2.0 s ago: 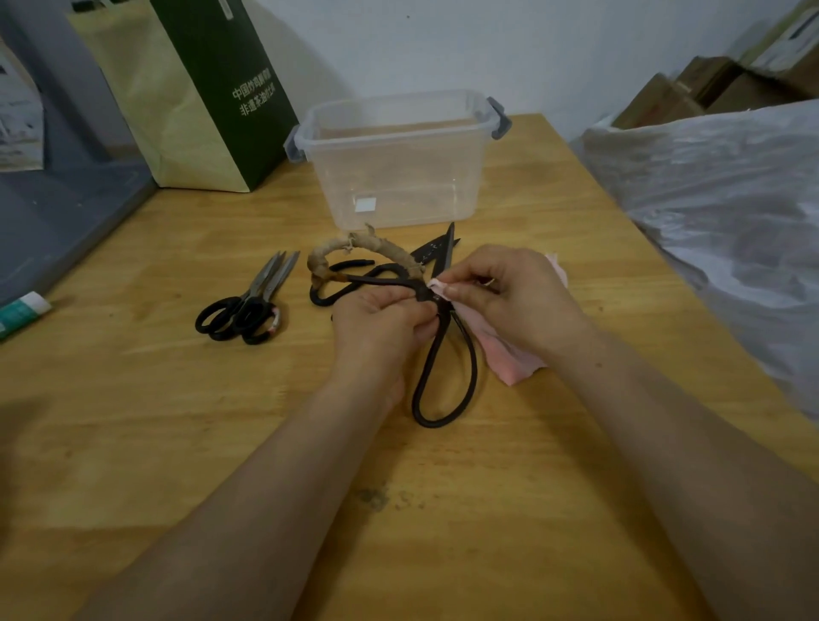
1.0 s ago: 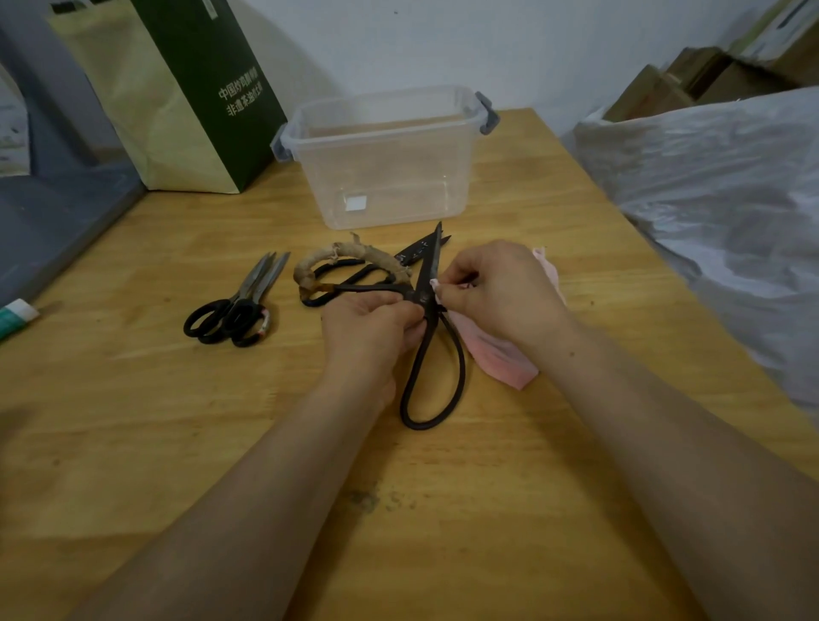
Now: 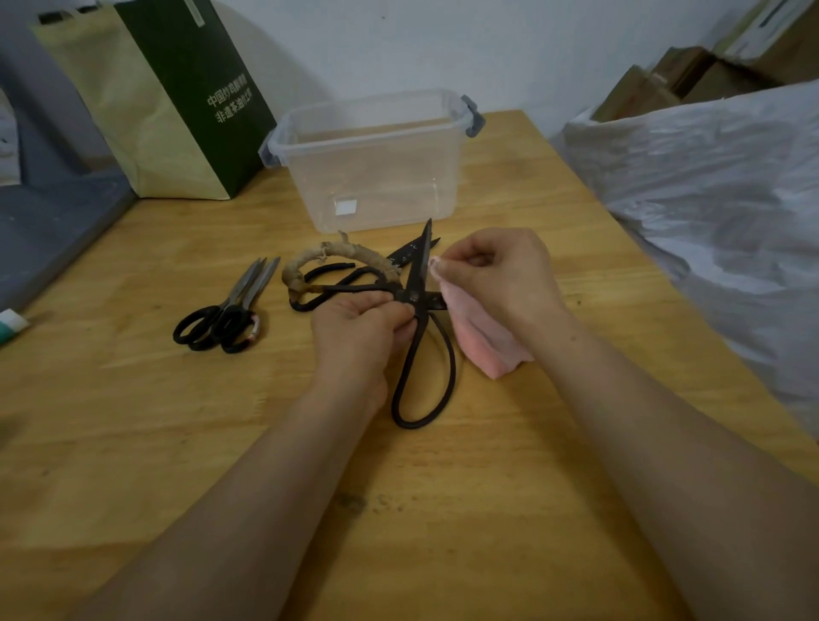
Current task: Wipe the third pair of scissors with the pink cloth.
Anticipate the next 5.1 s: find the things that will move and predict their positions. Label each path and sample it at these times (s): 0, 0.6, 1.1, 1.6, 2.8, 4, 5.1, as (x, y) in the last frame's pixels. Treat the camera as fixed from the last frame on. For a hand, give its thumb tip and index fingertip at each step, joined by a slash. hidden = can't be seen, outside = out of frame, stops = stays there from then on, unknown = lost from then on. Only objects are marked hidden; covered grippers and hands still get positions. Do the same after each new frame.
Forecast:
large black scissors with wrapped handle: (413, 296) (413, 295) (407, 294) (405, 298) (414, 293) (408, 293) (420, 279)
pink cloth: (481, 330) (481, 332) (480, 345) (484, 348) (510, 308) (493, 323) (481, 309)
left hand: (411, 309)/(401, 290) (410, 309)/(402, 291) (409, 311)/(402, 293) (407, 312)/(401, 297) (407, 306)/(399, 288) (409, 304)/(394, 290) (417, 291)/(405, 275)
right hand: (431, 260)/(434, 261) (435, 261)/(432, 267) (416, 279)/(411, 277) (415, 293)/(411, 288) (486, 227)/(480, 232) (456, 282)/(451, 284) (446, 281)/(435, 279)

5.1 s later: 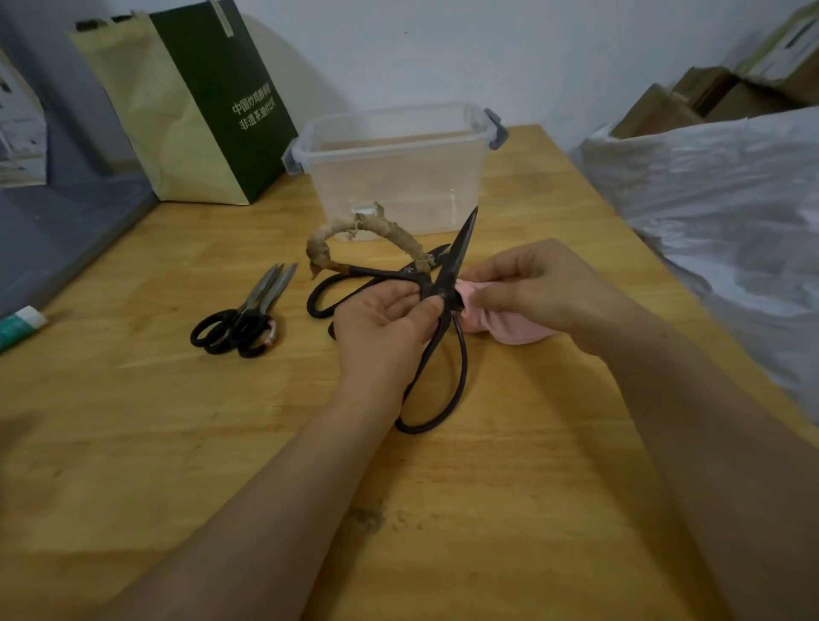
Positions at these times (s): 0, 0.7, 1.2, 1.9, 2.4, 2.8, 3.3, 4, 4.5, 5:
large black scissors with wrapped handle: (442, 289) (435, 291) (429, 286) (431, 277) (417, 275) (421, 274) (356, 252) (418, 282) (436, 284) (442, 287)
pink cloth: (504, 321) (489, 327) (504, 330) (492, 326) (499, 329) (495, 328) (540, 299) (445, 283) (462, 293) (463, 278)
left hand: (439, 301)/(427, 284) (432, 302)/(426, 290) (427, 297)/(420, 287) (427, 292)/(419, 279) (410, 283)/(397, 269) (415, 283)/(401, 267) (354, 262)/(341, 251) (421, 294)/(415, 274) (437, 299)/(434, 278) (439, 300)/(442, 280)
right hand: (467, 292)/(458, 289) (450, 293)/(443, 290) (463, 296)/(457, 287) (445, 288)/(441, 275) (465, 288)/(457, 283) (458, 287)/(456, 296) (524, 257)/(523, 281) (444, 284)/(445, 288) (452, 291)/(452, 287) (455, 270)/(459, 275)

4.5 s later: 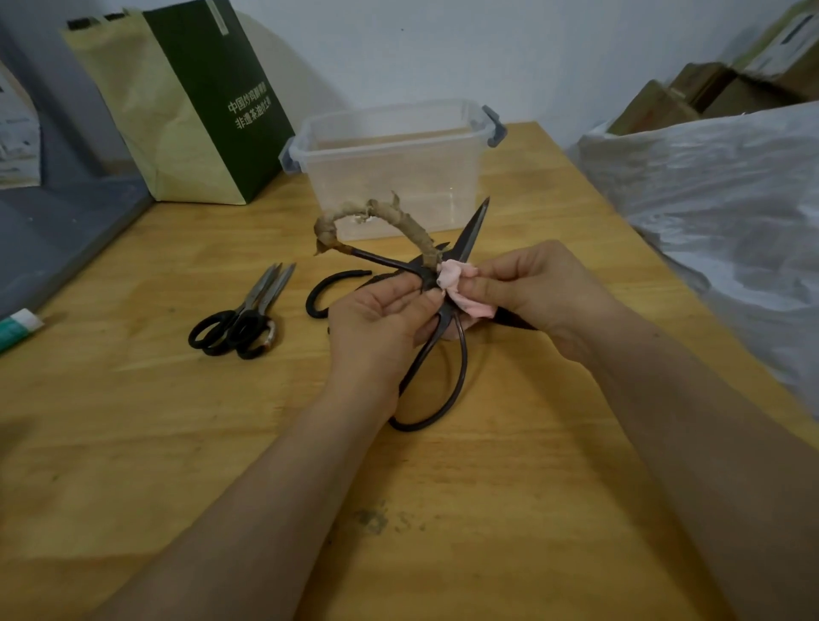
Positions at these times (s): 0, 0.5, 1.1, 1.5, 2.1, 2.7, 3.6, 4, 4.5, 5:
large black scissors with wrapped handle: (436, 283) (443, 286) (445, 289) (458, 290) (467, 295) (463, 301) (448, 298) (442, 298) stops
pink cloth: (462, 292) (463, 277) (468, 281) (484, 262) (494, 252) (539, 255) (477, 288) (484, 306) (467, 315) (475, 317)
left hand: (437, 298)/(434, 277) (440, 299)/(442, 278) (444, 298)/(450, 278) (450, 299)/(454, 277) (463, 308)/(452, 277) (460, 310)/(449, 289) (440, 305)/(430, 286) (441, 305)/(430, 285) (444, 326)/(430, 296) (439, 323)/(429, 295)
right hand: (452, 290)/(452, 286) (455, 268)/(459, 273) (458, 275)/(469, 288) (469, 245)/(480, 265) (495, 225)/(479, 241) (541, 212)/(547, 207) (470, 284)/(449, 267) (447, 278)/(442, 269) (455, 293)/(439, 296) (464, 298)/(454, 293)

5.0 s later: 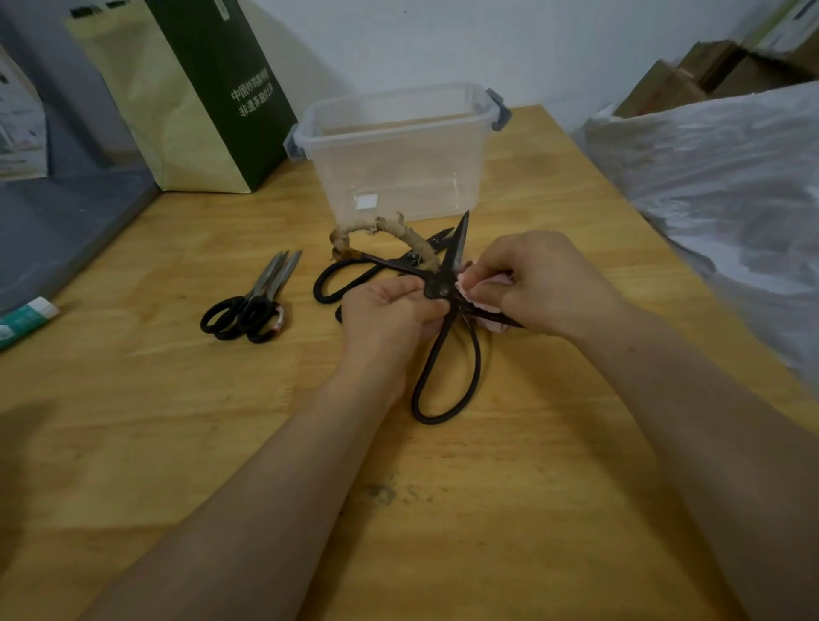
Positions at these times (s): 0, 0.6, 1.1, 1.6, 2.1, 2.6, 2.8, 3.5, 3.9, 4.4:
large black scissors with wrapped handle: (443, 286) (435, 284) (442, 282) (431, 267) (437, 264) (435, 259) (421, 255) (423, 252) (407, 247) (389, 245)
pink cloth: (480, 301) (473, 292) (480, 291) (473, 299) (483, 306) (484, 309) (488, 310) (479, 303) (496, 305) (540, 292)
left hand: (445, 307)/(435, 280) (442, 303)/(442, 279) (448, 302)/(436, 274) (433, 286)/(427, 259) (440, 282)/(440, 256) (433, 277)/(421, 252) (423, 271)/(407, 246) (421, 271)/(408, 246) (409, 264)/(387, 242) (393, 258)/(370, 237)
right hand: (469, 282)/(459, 277) (465, 290)/(447, 284) (473, 270)/(471, 283) (447, 278)/(459, 279) (452, 271)/(467, 275) (449, 265)/(457, 271) (462, 267)/(466, 273) (445, 261)/(452, 261) (474, 270)/(480, 267) (529, 245)/(536, 249)

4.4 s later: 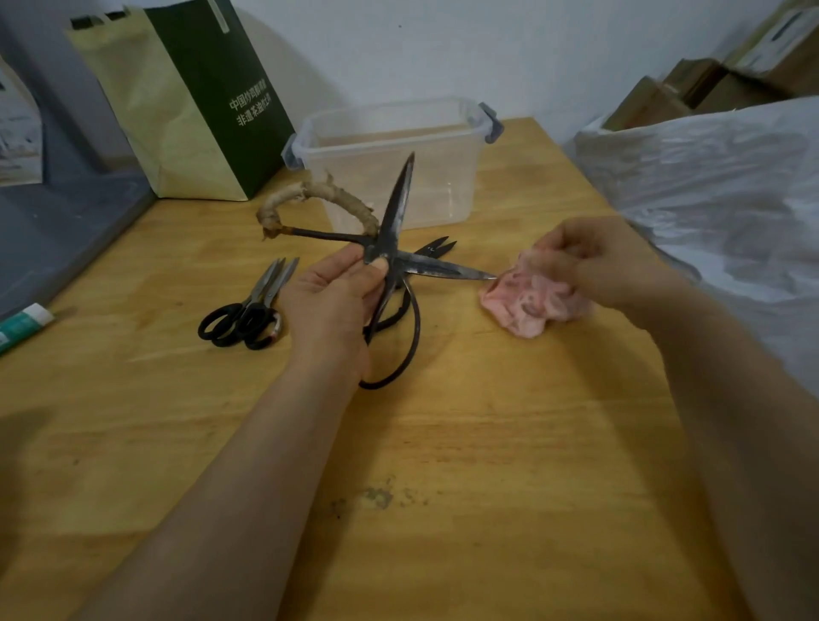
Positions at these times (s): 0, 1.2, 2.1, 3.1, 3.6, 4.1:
large black scissors with wrapped handle: (385, 253) (447, 274) (452, 276) (458, 277) (470, 286) (461, 282)
pink cloth: (531, 300) (482, 302) (482, 312) (493, 304) (509, 271) (492, 303)
left hand: (389, 267)/(367, 246) (444, 282)/(433, 265) (453, 287)/(440, 265) (459, 289)/(463, 270) (470, 295)/(467, 274) (461, 294)/(461, 276)
right hand: (520, 254)/(528, 258) (479, 297)/(468, 276) (460, 287)/(455, 288) (465, 276)/(463, 275) (487, 227)/(482, 238) (465, 272)/(462, 279)

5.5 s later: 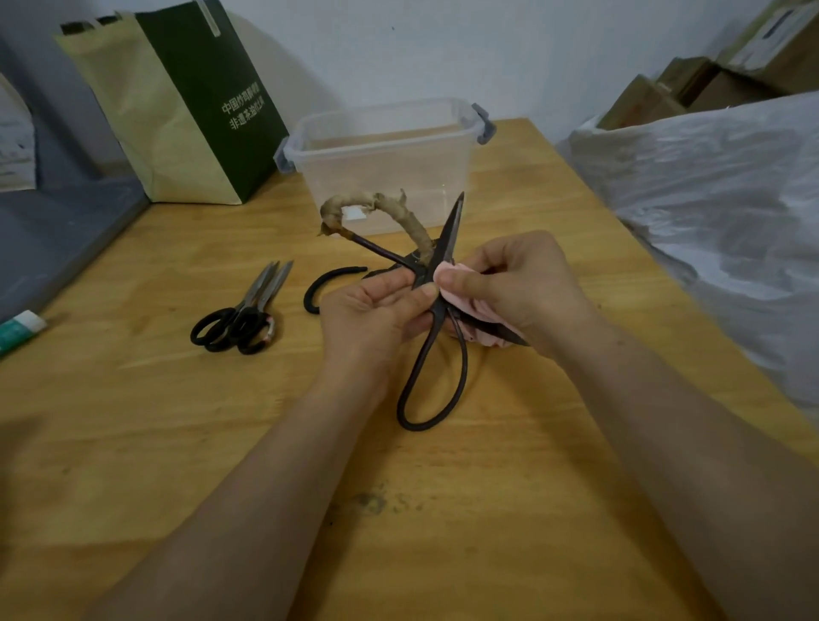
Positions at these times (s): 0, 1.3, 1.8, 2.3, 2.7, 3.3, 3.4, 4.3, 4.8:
large black scissors with wrapped handle: (431, 282) (428, 283) (425, 286) (413, 277) (408, 276) (408, 266) (401, 261) (406, 253) (390, 256)
pink cloth: (475, 305) (469, 302) (466, 311) (492, 314) (494, 318) (495, 319) (495, 318) (499, 296) (491, 302)
left hand: (435, 289)/(416, 271) (427, 299)/(412, 276) (425, 299)/(406, 274) (414, 287)/(405, 268) (410, 285)/(392, 269) (404, 274)/(389, 259) (399, 271)/(380, 257) (418, 269)/(418, 250) (397, 258)/(405, 252)
right hand: (432, 269)/(456, 292) (437, 276)/(442, 280) (431, 292)/(448, 295) (442, 275)/(451, 274) (445, 310)/(454, 299) (452, 305)/(457, 293) (454, 303)/(460, 295) (477, 246)/(489, 235) (483, 268)/(472, 237)

